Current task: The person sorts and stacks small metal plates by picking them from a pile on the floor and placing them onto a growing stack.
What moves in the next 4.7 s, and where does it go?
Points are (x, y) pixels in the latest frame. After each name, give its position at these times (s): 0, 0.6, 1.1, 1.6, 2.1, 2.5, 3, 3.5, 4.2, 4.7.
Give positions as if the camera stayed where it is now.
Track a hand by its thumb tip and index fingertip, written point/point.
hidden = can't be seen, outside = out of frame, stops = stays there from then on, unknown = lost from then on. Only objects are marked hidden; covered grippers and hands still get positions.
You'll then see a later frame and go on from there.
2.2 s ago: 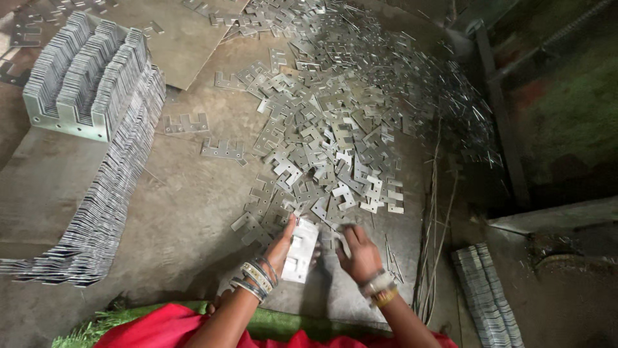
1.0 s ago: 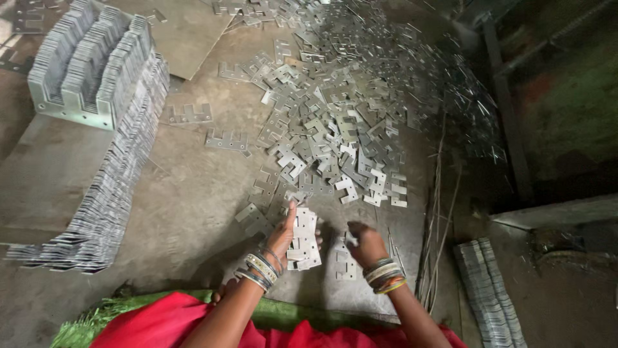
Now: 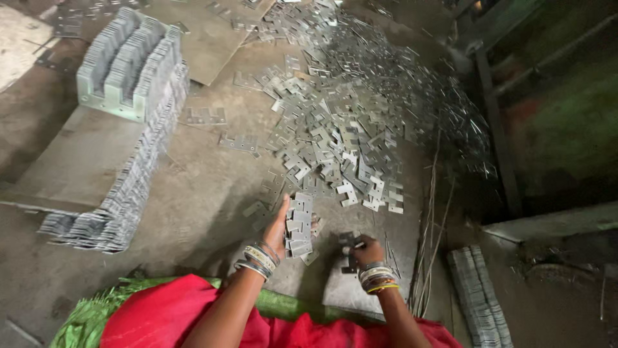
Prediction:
bundle of E-shaped metal plates: (299, 225) (277, 218) (277, 216) (264, 214) (273, 215) (265, 210) (270, 217) (265, 211) (267, 220) (270, 221)
left hand: (283, 197)/(311, 209) (260, 191)/(283, 198) (266, 188)/(284, 196) (249, 188)/(270, 195) (255, 185)/(281, 198) (248, 184)/(271, 194) (251, 186)/(275, 197) (241, 184)/(273, 190) (258, 189)/(276, 199) (271, 201)/(280, 205)
right hand: (343, 247)/(351, 242) (310, 234)/(312, 214) (336, 224)/(331, 210) (299, 220)/(301, 217) (317, 199)/(312, 182) (324, 218)/(321, 202) (311, 202)/(319, 191) (313, 209)/(319, 193) (345, 231)/(341, 218) (298, 266)/(303, 246)

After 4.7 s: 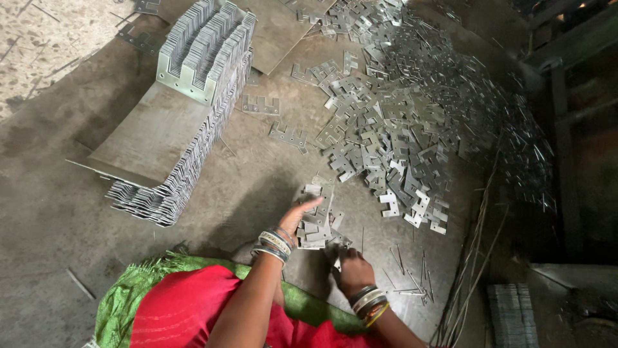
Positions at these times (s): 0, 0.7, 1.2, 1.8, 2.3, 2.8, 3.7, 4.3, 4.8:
bundle of E-shaped metal plates: (314, 218) (309, 203) (309, 196) (296, 197) (283, 194) (296, 196) (315, 213) (328, 227) (345, 266)
left hand: (318, 199)/(325, 204) (303, 182)/(314, 190) (286, 173)/(304, 178) (287, 176)/(301, 178) (283, 178)/(296, 182) (285, 175)/(308, 184) (315, 187)/(329, 203) (336, 222)/(332, 216) (322, 282)/(329, 253)
right hand: (333, 268)/(340, 248) (401, 241)/(392, 229) (368, 248)/(368, 247) (342, 209)/(348, 199) (320, 190)/(330, 186) (330, 212)/(338, 196) (400, 262)/(395, 237) (358, 227)/(364, 209) (329, 279)/(343, 248)

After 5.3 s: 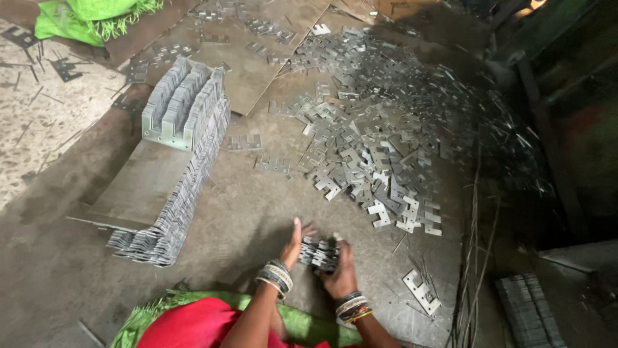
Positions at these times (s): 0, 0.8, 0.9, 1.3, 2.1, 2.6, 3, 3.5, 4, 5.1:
bundle of E-shaped metal plates: (320, 254) (327, 257) (328, 251) (285, 196) (176, 136) (163, 142) stops
long thin bent metal rods: (475, 271) (475, 271) (475, 271) (475, 271) (475, 271) (475, 271) (475, 271) (460, 240) (438, 171) (375, 196)
left hand: (296, 220)/(314, 224) (324, 232)/(302, 202) (297, 218)/(271, 184) (173, 229)/(64, 194) (164, 234)/(97, 197) (173, 221)/(91, 184) (147, 177)/(95, 173) (265, 211)/(250, 201) (294, 208)/(284, 195) (298, 204)/(289, 192)
right hand: (317, 271)/(337, 236) (328, 272)/(332, 241) (324, 268)/(334, 243) (278, 203)/(283, 198) (161, 162)/(158, 107) (239, 205)/(240, 168) (427, 262)/(438, 247) (455, 274)/(465, 277) (434, 214)/(446, 218) (378, 242)/(385, 231)

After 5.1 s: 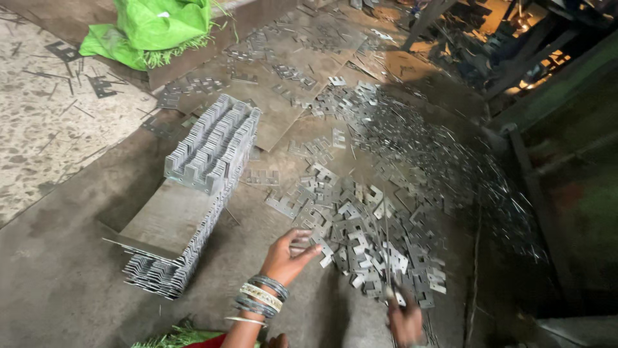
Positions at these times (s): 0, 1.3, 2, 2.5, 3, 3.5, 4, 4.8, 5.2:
long thin bent metal rods: (388, 246) (319, 226) (424, 298) (477, 239) (403, 259) (429, 291) (424, 319) (413, 209) (393, 232)
left hand: (320, 249)/(310, 235) (321, 270)/(308, 255) (317, 269)/(304, 252) (322, 269)/(312, 250) (329, 266)/(319, 245) (320, 275)/(310, 255) (324, 275)/(314, 254) (323, 279)/(315, 255) (325, 275)/(320, 252)
right hand: (388, 295)/(394, 284) (342, 264)/(346, 253) (464, 333)/(472, 332) (464, 262)/(470, 261) (399, 298)/(411, 286) (425, 323)/(439, 306) outside/(423, 336) (409, 235)/(417, 236) (388, 268)/(396, 258)

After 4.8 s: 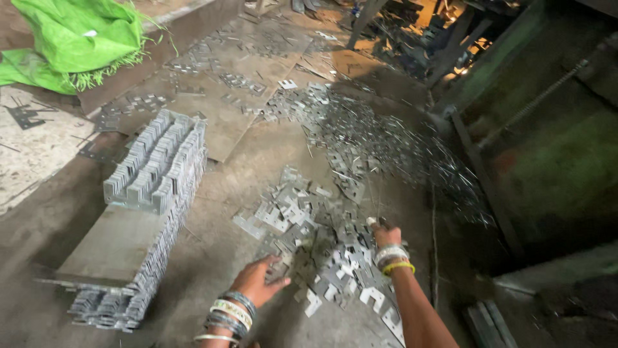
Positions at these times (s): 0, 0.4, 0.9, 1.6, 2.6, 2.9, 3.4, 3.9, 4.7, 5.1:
bundle of E-shaped metal plates: hidden hidden hidden hidden hidden hidden hidden (291, 291) (285, 277) (282, 276)
long thin bent metal rods: (372, 198) (356, 223) (379, 294) (414, 286) (453, 278) (443, 278) stops
left hand: (288, 282)/(278, 259) (289, 278)/(282, 255) (284, 304)/(279, 278) (286, 302)/(277, 272) (254, 257)/(256, 256) (274, 250)/(274, 252) (281, 250)/(281, 253) (292, 251)/(304, 266) (285, 259)/(271, 245) (281, 255)/(272, 247)
right hand: (371, 223)/(378, 223) (355, 258)/(362, 248) (371, 334)/(386, 313) outside/(435, 335) (442, 322)/(462, 315) (392, 295)/(400, 281) (354, 244)/(361, 238) (345, 247)/(355, 230) (341, 255)/(340, 241) (340, 254)/(341, 246)

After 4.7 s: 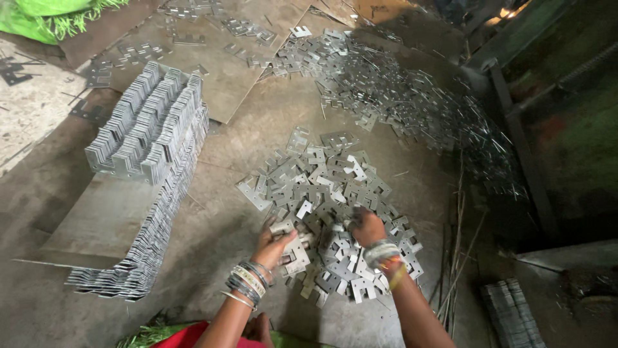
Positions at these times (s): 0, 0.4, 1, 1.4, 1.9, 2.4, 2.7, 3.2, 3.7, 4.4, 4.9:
bundle of E-shaped metal plates: (292, 248) (288, 247) (281, 244) (279, 241) (286, 235) (290, 250) (292, 251) (287, 243) (293, 249) (303, 263) (312, 271)
left hand: (292, 231)/(278, 214) (288, 226)/(279, 216) (275, 214)/(275, 209) (280, 219)/(277, 210) (273, 210)/(281, 216) (297, 233)/(287, 215) (290, 221)/(294, 223) (292, 225)/(283, 210) (286, 220)/(285, 213) (282, 234)/(306, 237) (302, 239)/(319, 245)
right hand: (351, 227)/(351, 213) (350, 226)/(352, 218) (330, 218)/(323, 211) (316, 200)/(308, 183) (342, 206)/(341, 193) (376, 242)/(368, 229) (353, 235)/(357, 217) (351, 226)/(354, 217) (365, 251)/(372, 250) (350, 265)/(361, 259) (374, 279)/(375, 261)

